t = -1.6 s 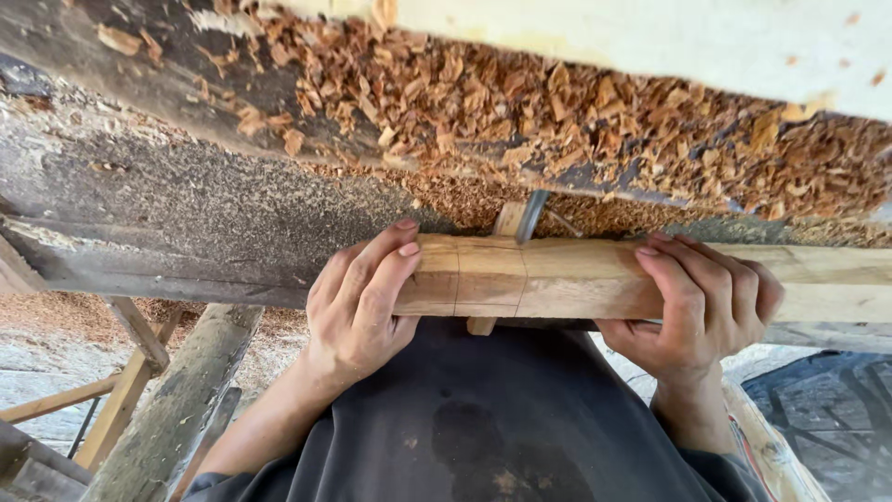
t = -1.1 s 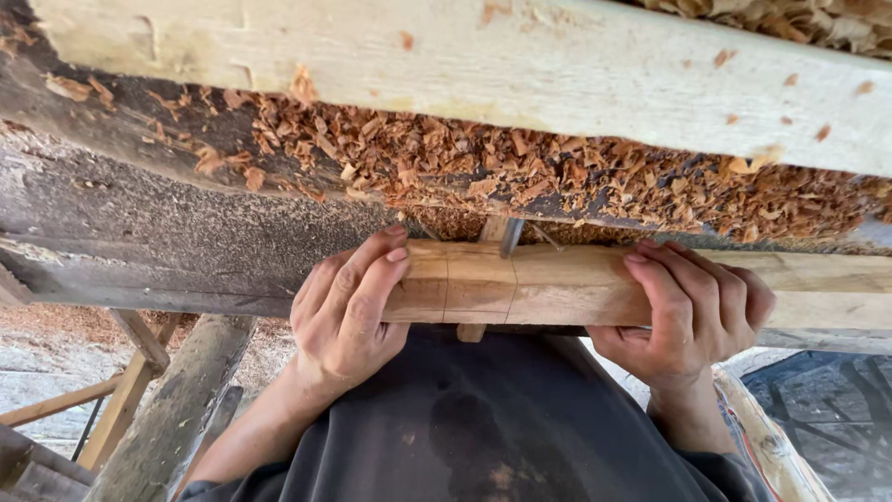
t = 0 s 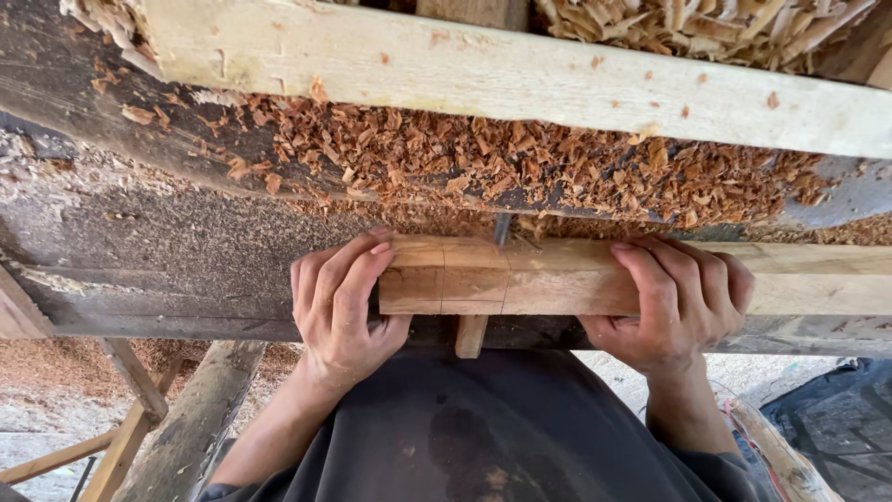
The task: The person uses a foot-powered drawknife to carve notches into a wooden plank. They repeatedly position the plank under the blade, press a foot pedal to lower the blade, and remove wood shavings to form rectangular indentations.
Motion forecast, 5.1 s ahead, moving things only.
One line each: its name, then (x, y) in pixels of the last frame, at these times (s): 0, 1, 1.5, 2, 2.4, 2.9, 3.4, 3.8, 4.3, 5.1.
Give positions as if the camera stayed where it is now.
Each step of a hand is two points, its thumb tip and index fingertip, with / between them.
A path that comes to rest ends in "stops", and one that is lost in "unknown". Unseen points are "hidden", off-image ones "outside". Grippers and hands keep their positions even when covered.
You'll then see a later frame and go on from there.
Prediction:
long wooden plank with slots: (602, 278) (602, 293) (601, 287) (603, 277) (608, 268) (610, 291) (611, 287) (613, 281) (618, 270) (618, 289)
left hand: (396, 276)/(381, 247) (399, 293)/(393, 270) (400, 289)/(395, 266) (395, 284)/(395, 256) (397, 269)/(395, 236) (411, 296)/(406, 273) (408, 290)/(407, 264) (407, 281)/(408, 256) (410, 274)/(408, 237) (424, 295)/(420, 269)
right hand: (585, 276)/(623, 250) (603, 288)/(623, 267) (600, 283)/(629, 264) (591, 279)/(634, 259) (596, 272)/(640, 248) (609, 290)/(635, 270) (599, 287)/(639, 264) (606, 283)/(643, 263) (605, 279)/(654, 250) (606, 297)/(647, 269)

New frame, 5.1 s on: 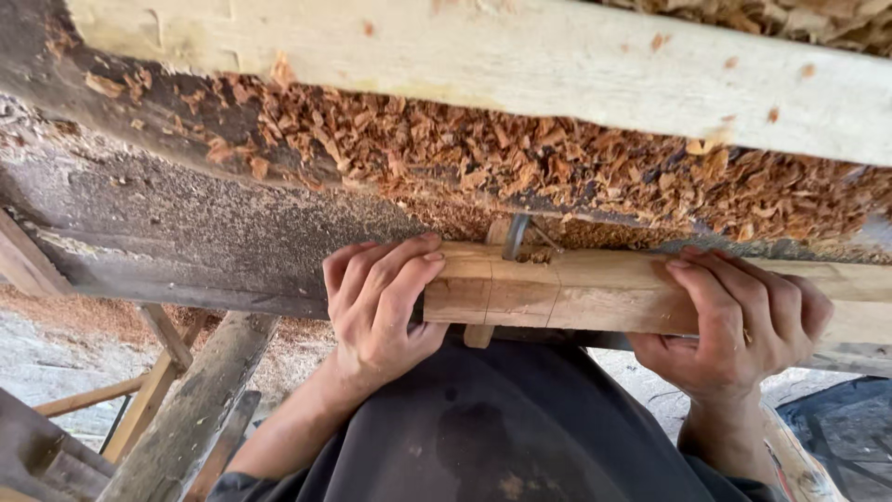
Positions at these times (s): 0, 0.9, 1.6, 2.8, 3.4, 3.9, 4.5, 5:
long wooden plank with slots: (644, 293) (648, 283) (649, 300) (654, 286) (668, 270) (650, 291) (640, 292) (653, 285)
left hand: (435, 282)/(432, 257) (437, 268)/(432, 243) (433, 288)/(441, 256) (426, 257)/(441, 247) (428, 249)/(444, 220) (418, 259)/(436, 231) (392, 255)/(407, 231) (412, 261)/(428, 223)
right hand: (629, 298)/(678, 272) (649, 285)/(686, 259) (639, 309)/(682, 271) (644, 293)/(694, 270) (653, 279)/(712, 248) (642, 290)/(697, 252) (615, 286)/(662, 258) (623, 274)/(673, 254)

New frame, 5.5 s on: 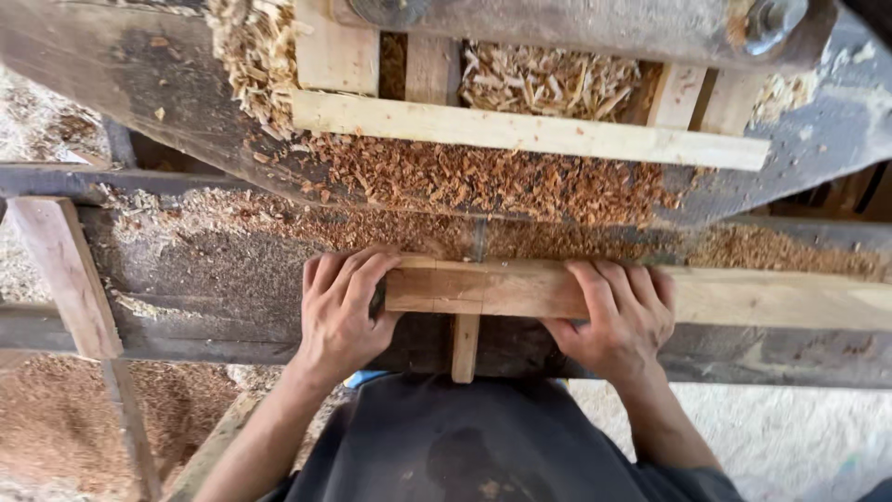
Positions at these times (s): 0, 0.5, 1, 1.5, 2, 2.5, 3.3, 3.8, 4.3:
long wooden plank with slots: (683, 294) (698, 300) (686, 369) (630, 391) (716, 429) outside (461, 284) (207, 378) (191, 295)
left hand: (389, 295)/(390, 258) (406, 290)/(403, 249) (417, 360)/(391, 336) (426, 379)/(398, 352) (450, 452)/(427, 440) (513, 483)/(520, 446) outside/(444, 486) (270, 405)/(277, 346) (210, 366)/(237, 313)
right hand: (548, 297)/(577, 267) (553, 294)/(586, 258) (525, 344)/(563, 330) (541, 417)/(572, 396) (673, 436)/(649, 383) outside/(851, 412) outside/(623, 415) (606, 431)/(650, 388) (611, 319)/(648, 283)

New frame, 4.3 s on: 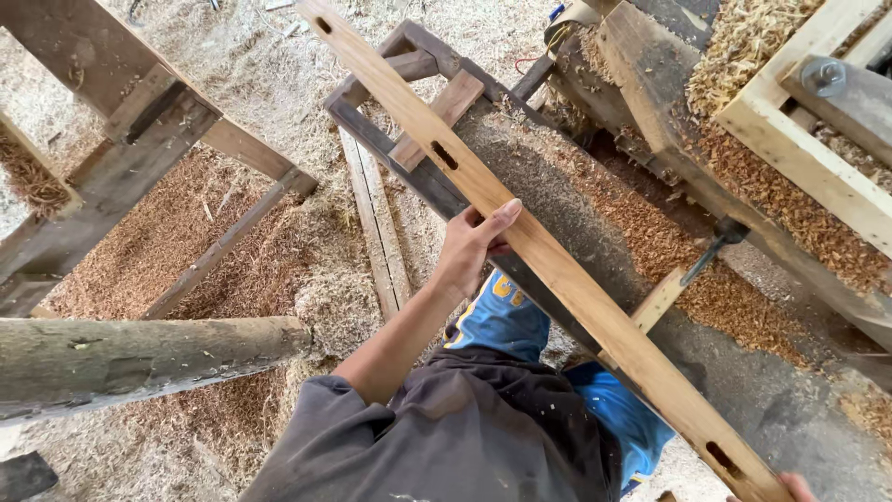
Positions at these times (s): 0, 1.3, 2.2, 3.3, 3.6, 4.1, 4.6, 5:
long wooden plank with slots: (481, 188) (607, 254) (582, 208) (571, 198) (573, 194) (568, 194) (571, 203) (573, 204)
left hand: (508, 210)/(508, 212) (640, 371)/(648, 293) (617, 291)/(600, 252) (610, 282)/(602, 251) (619, 274)/(609, 245) (630, 276)/(616, 237) (634, 280)/(622, 249) (615, 286)/(604, 258)
right hand: (723, 444)/(775, 430) (803, 445)/(742, 416) (781, 373)/(717, 354) (793, 369)/(737, 350) (798, 362)/(748, 346) (794, 357)/(750, 343) (786, 367)/(739, 356) (799, 371)/(745, 358)

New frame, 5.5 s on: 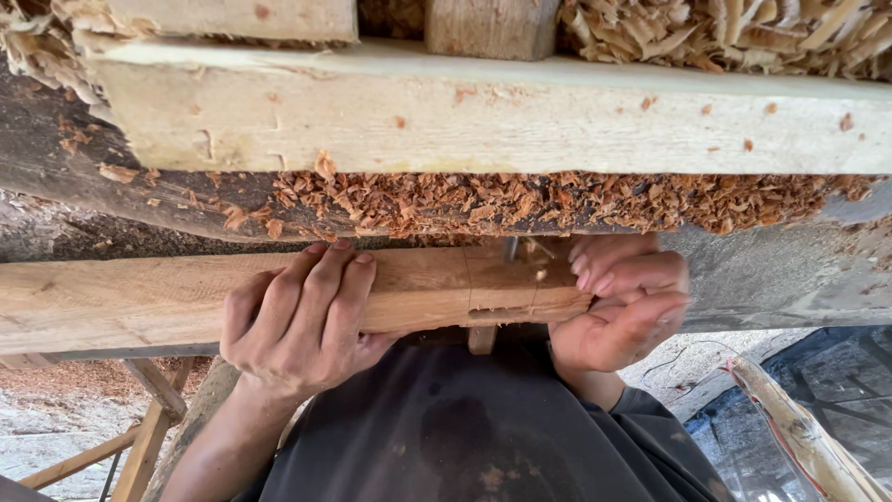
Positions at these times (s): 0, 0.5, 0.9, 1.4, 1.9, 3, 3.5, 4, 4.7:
long wooden plank with slots: (216, 296) (214, 290) (225, 309) (216, 301) (229, 312) (228, 306) (245, 321) (246, 314) (245, 311)
left hand: (412, 302)/(358, 256) (396, 285)/(353, 243) (412, 309)/(375, 251) (406, 298)/(359, 251) (413, 317)/(373, 258) (411, 296)/(366, 249) (419, 317)/(385, 262) (428, 318)/(379, 264) (426, 305)/(378, 256)
right hand: (685, 308)/(615, 282) (698, 285)/(635, 254) (671, 306)/(614, 287) (681, 302)/(621, 285) (678, 313)/(620, 291) (702, 281)/(645, 248) (682, 303)/(623, 292) (692, 301)/(631, 288) (715, 287)/(654, 263)

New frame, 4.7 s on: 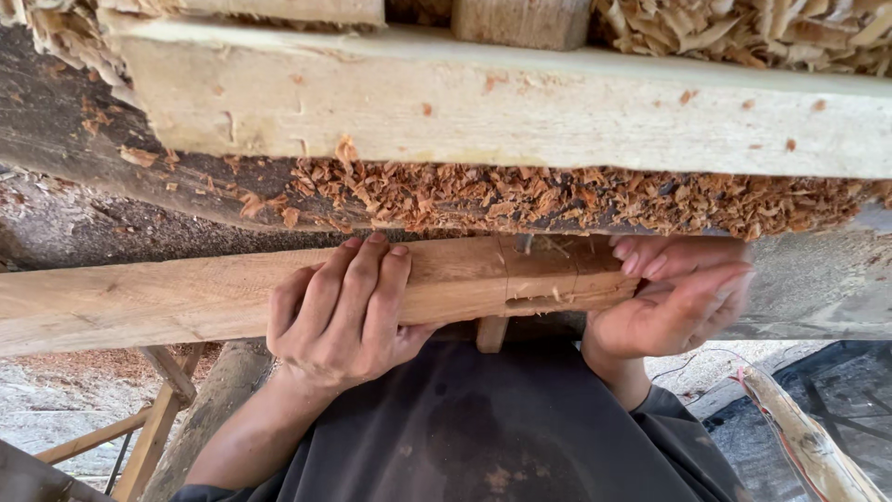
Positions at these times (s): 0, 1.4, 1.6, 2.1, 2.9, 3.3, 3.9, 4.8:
long wooden plank with slots: (258, 293) (274, 292) (273, 288) (269, 290) (252, 297) (251, 292) (211, 297) (209, 286)
left hand: (438, 295)/(392, 244) (447, 313)/(407, 253) (446, 311)/(408, 252) (447, 286)/(403, 235) (466, 290)/(405, 222) (434, 294)/(387, 241) (425, 296)/(367, 229) (405, 296)/(353, 240)
right hand: (738, 288)/(674, 261) (734, 307)/(668, 288) (742, 304)/(675, 283) (742, 269)/(685, 257) (717, 265)/(656, 263) (721, 261)/(657, 257) (679, 257)/(620, 262) (675, 281)/(622, 269)

